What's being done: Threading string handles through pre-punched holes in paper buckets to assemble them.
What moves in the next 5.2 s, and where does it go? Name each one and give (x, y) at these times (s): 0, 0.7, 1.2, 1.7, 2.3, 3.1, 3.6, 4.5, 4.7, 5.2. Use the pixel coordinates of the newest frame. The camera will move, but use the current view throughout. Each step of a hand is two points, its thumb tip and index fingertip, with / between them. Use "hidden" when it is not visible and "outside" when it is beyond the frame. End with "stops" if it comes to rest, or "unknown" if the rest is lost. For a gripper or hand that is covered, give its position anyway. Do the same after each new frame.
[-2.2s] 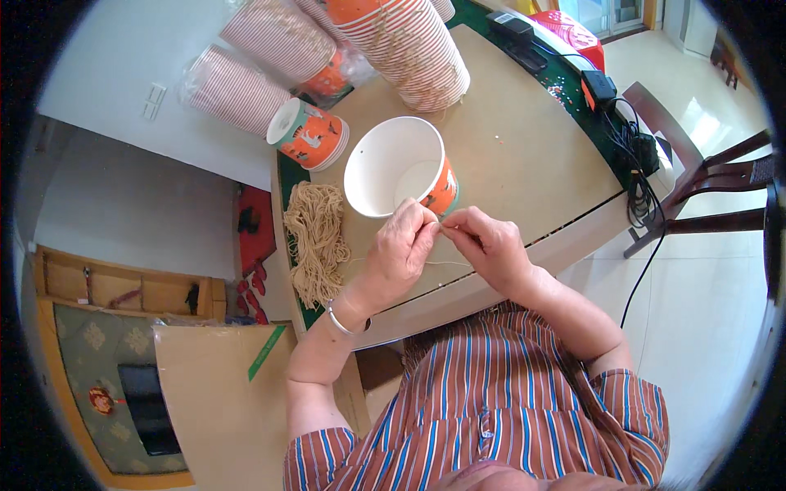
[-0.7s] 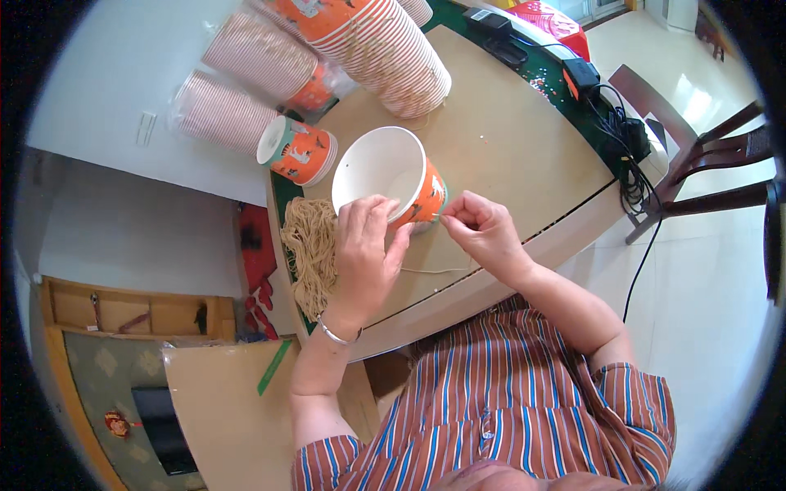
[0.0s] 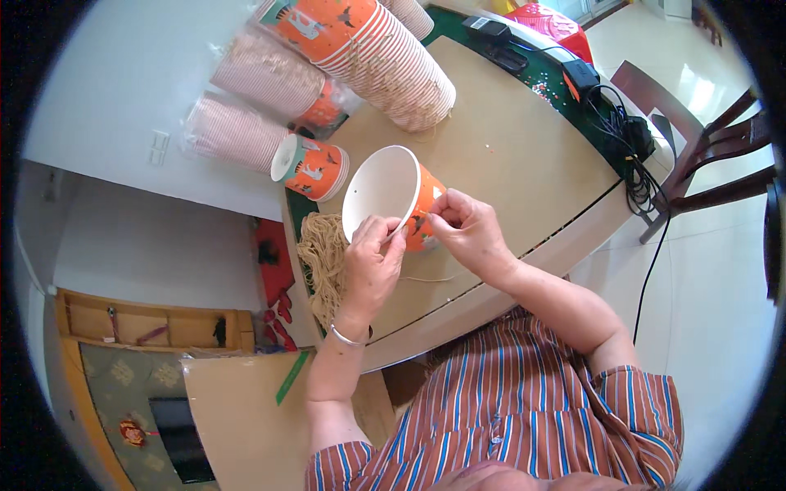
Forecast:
orange paper bucket with white interior: (392, 198) (391, 199) (390, 203) (389, 207) (379, 217) (340, 241) (357, 241) stops
beige string handle: (432, 280) (438, 280) (448, 278) (464, 270) (462, 271) (406, 203) (428, 206) (430, 209) (426, 214) (436, 223)
left hand: (402, 230)/(399, 225) (407, 235)/(403, 230) (422, 241)/(422, 230) (444, 244)/(440, 228) (440, 222)/(436, 218) (384, 200)/(384, 199) (390, 203)/(385, 200) (398, 205)/(396, 200) (399, 209)/(396, 201) (404, 209)/(402, 204)
right hand: (428, 217)/(432, 218) (430, 217)/(434, 217) (436, 217)/(437, 219) (450, 210)/(456, 219) (447, 211)/(451, 220) (406, 205)/(425, 205) (452, 191)/(447, 185) (447, 211)/(453, 201) (436, 205)/(437, 198) (446, 215)/(438, 212)

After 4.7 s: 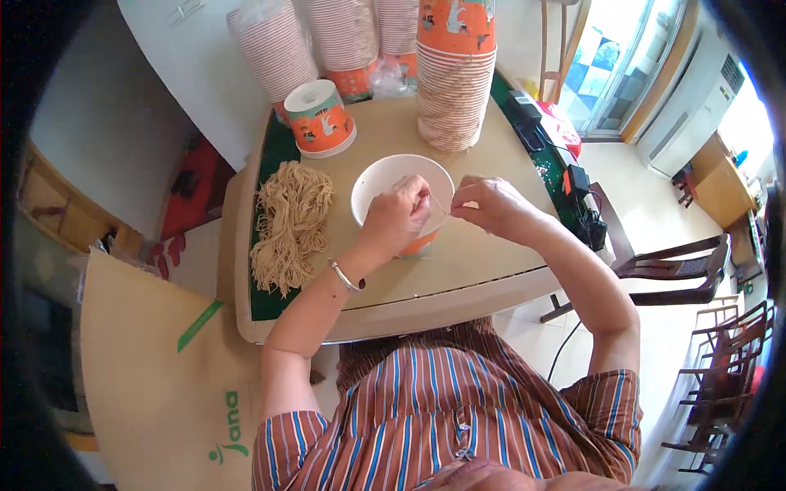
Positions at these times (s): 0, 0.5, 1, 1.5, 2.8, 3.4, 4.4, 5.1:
orange paper bucket with white interior: (403, 205) (403, 205) (403, 205) (403, 205) (403, 205) (429, 204) stops
beige string handle: (445, 215) (450, 226) (455, 225) (453, 211) (452, 216) (458, 229) (458, 233) (458, 226)
left hand: (424, 199)/(424, 191) (427, 201)/(427, 196) (432, 201)/(431, 195) (439, 204)/(438, 199) (442, 208)/(441, 201) (448, 224)/(450, 213) (459, 245)/(459, 237) (463, 236)/(458, 224)
right hand: (458, 212)/(459, 206) (462, 223)/(456, 217) (469, 220)/(464, 220) (471, 224)/(454, 205) (462, 221)/(457, 217) (467, 225)/(469, 229) (463, 233)/(464, 236) (466, 231)/(467, 236)

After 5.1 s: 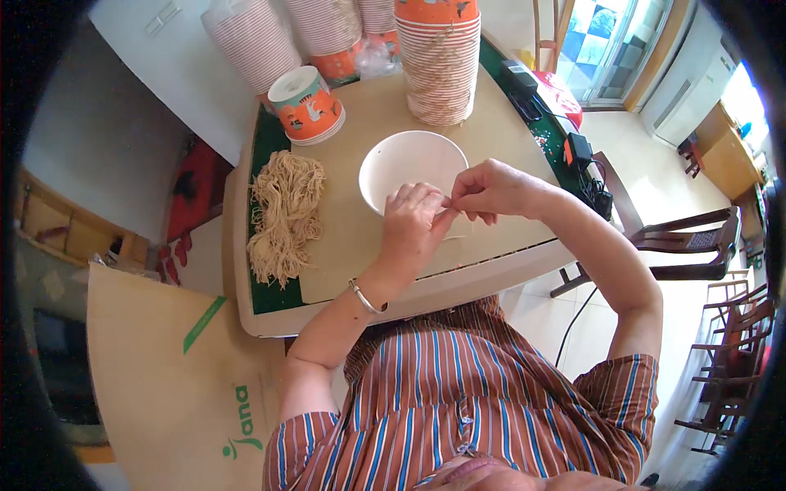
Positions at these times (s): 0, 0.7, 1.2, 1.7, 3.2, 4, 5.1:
orange paper bucket with white interior: (413, 179) (419, 175) (428, 178) stops
beige string handle: (448, 204) (452, 206) (452, 205) (453, 206) (448, 208) (449, 222) (447, 215)
left hand: (455, 214)/(448, 201) (449, 212)/(442, 208) (447, 210)/(445, 203) (447, 211)/(446, 203) (437, 210)/(437, 202) (432, 223)/(431, 215) (432, 222)/(437, 213)
right hand: (457, 208)/(459, 213) (463, 206)/(457, 197) (461, 209)/(462, 198) (456, 211)/(456, 203) (458, 215)/(459, 208) (458, 227)/(460, 222) (451, 218)/(449, 211)

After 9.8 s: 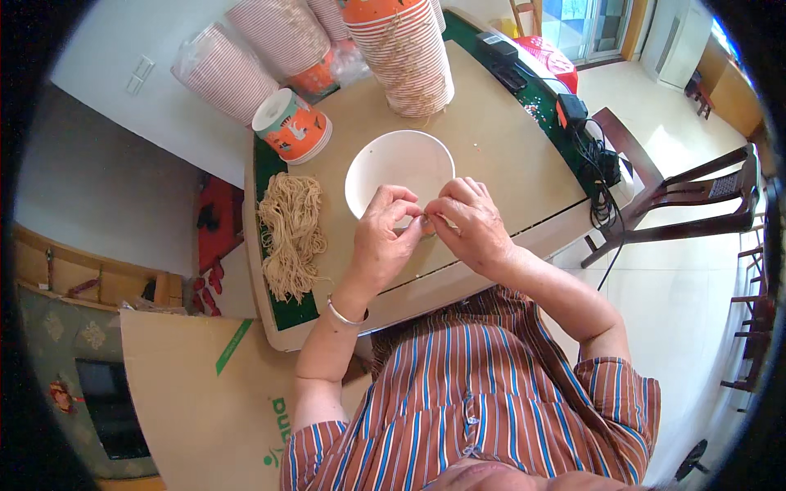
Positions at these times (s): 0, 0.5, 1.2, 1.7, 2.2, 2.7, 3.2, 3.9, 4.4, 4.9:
right hand: (430, 224)/(432, 215) (429, 220)/(432, 218) (434, 217)/(437, 212) (441, 216)/(438, 207) (444, 210)/(441, 205) (441, 209)/(443, 205) (444, 204)/(440, 207) (442, 209)/(443, 205) (445, 206)/(443, 205) (443, 217)/(446, 209)

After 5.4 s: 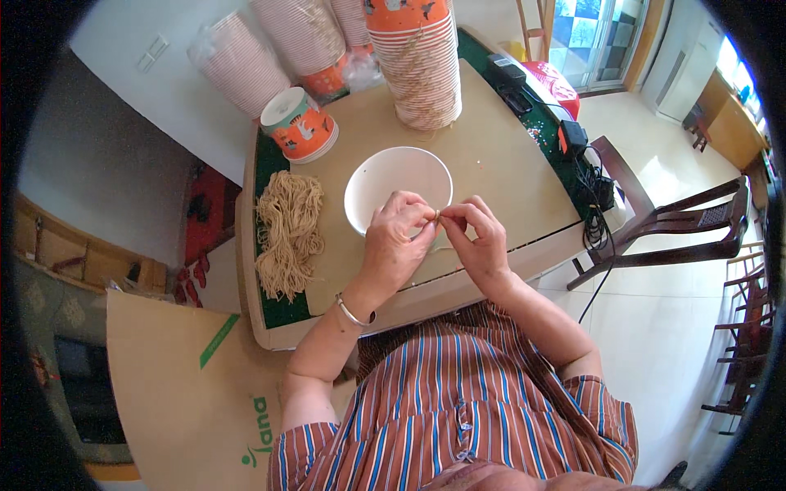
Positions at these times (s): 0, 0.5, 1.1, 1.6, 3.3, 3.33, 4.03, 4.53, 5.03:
beige string handle: (438, 218) (438, 221) (448, 240) (441, 226) stops
right hand: (443, 221)/(447, 214) (442, 218)/(445, 214) (444, 219)/(444, 220) (444, 221)/(445, 221) (442, 218)/(440, 225) stops

